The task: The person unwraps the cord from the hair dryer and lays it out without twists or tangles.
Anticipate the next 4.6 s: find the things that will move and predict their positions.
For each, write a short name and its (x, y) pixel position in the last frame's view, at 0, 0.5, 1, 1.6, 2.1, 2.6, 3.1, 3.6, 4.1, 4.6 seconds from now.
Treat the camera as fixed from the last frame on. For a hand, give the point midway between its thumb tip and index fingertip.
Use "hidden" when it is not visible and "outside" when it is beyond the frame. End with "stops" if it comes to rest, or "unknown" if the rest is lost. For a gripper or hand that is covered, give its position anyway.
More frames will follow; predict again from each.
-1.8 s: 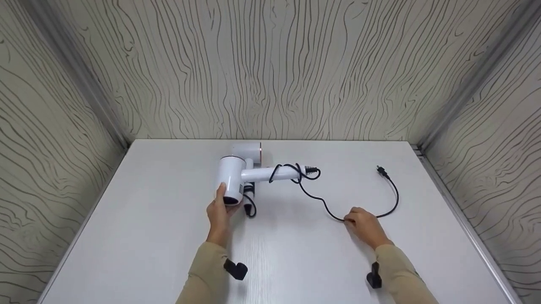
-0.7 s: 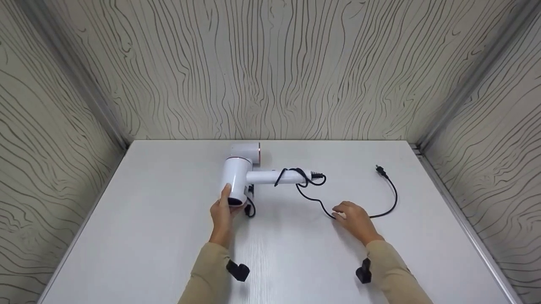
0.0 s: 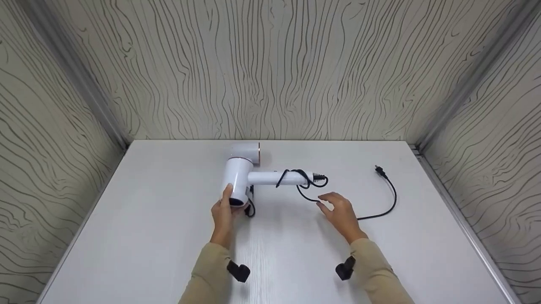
black power cord: (318, 201) (314, 202) (315, 202) (320, 198) (325, 191) (327, 189) (328, 188) (329, 188) (330, 189) (330, 194)
right hand: (324, 208) (315, 208) (316, 209) (323, 203) (328, 199) (332, 196) (333, 196) (335, 196) (335, 198) (335, 201)

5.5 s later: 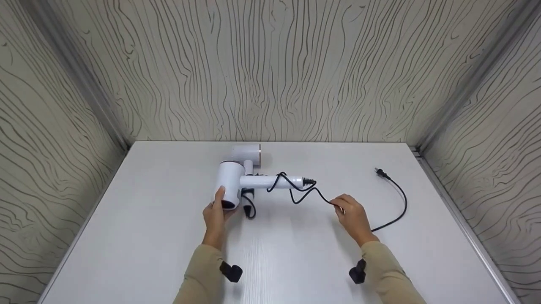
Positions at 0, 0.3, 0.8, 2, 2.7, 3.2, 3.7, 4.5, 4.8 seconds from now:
black power cord: (330, 203) (332, 206) (337, 213) (342, 215) (343, 213) (340, 209) (332, 199) (329, 194) (327, 193)
right hand: (339, 211) (341, 215) (350, 220) (355, 223) (353, 222) (345, 213) (336, 202) (329, 197) (327, 199)

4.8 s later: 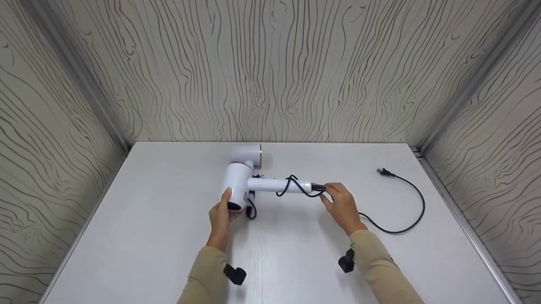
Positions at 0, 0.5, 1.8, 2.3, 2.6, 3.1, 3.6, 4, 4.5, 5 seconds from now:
white hair dryer: (250, 184) (251, 186) (251, 189) (250, 189) (248, 187) (244, 184) stops
black power cord: (328, 194) (326, 194) (328, 189) (329, 190) (328, 194) (326, 201) (322, 207) (323, 212) (324, 213) (328, 209)
left hand: (238, 202) (238, 202) (239, 205) (237, 205) (236, 203) (231, 202) (230, 200) stops
right hand: (328, 199) (328, 201) (333, 196) (333, 197) (333, 199) (329, 205) (325, 212) (326, 219) (329, 217) (335, 212)

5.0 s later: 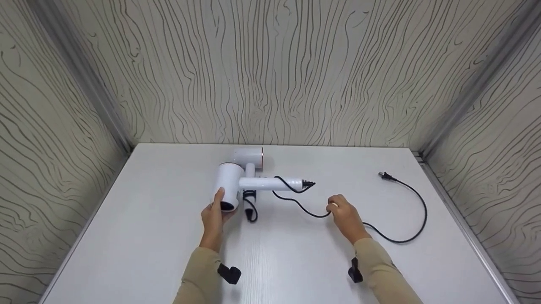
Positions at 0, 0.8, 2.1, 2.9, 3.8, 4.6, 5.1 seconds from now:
white hair dryer: (243, 184) (244, 181) (249, 184) (251, 184) (251, 185) (252, 190) (251, 193)
black power cord: (330, 213) (331, 217) (335, 206) (332, 206) (330, 209) (336, 206) (340, 204)
right hand: (336, 216) (333, 224) (321, 217) (306, 211) (298, 211) unknown

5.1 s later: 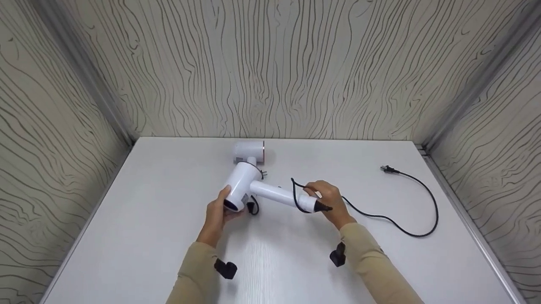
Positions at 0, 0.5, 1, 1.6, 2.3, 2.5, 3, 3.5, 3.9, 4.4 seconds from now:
white hair dryer: (253, 187) (252, 188) (250, 189) (246, 187) (243, 182) (243, 181) (240, 181) (235, 174) (232, 170) (232, 163)
black power cord: (342, 198) (350, 204) (354, 209) (357, 210) (348, 195) (348, 196) (349, 196) stops
left hand: (239, 198) (239, 199) (237, 200) (231, 199) (229, 196) (229, 195) (226, 195) (221, 190) (218, 186) (218, 180)
right hand: (312, 196) (317, 197) (321, 196) (325, 196) (316, 207) (314, 209) (316, 207) (313, 216) (308, 226) (305, 231)

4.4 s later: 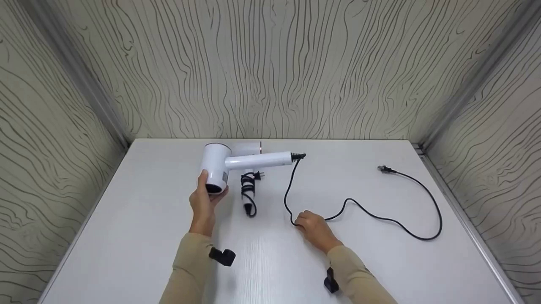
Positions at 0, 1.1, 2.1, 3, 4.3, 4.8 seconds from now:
white hair dryer: (229, 165) (236, 173) (239, 174) (239, 179) (214, 171) (211, 171)
black power cord: (348, 199) (352, 220) (354, 222) (360, 226) (333, 218) (341, 216)
left hand: (215, 181) (223, 188) (225, 190) (224, 192) (199, 186) (196, 187)
right hand: (302, 232) (300, 213) (291, 206) (312, 185) (334, 194) (350, 194)

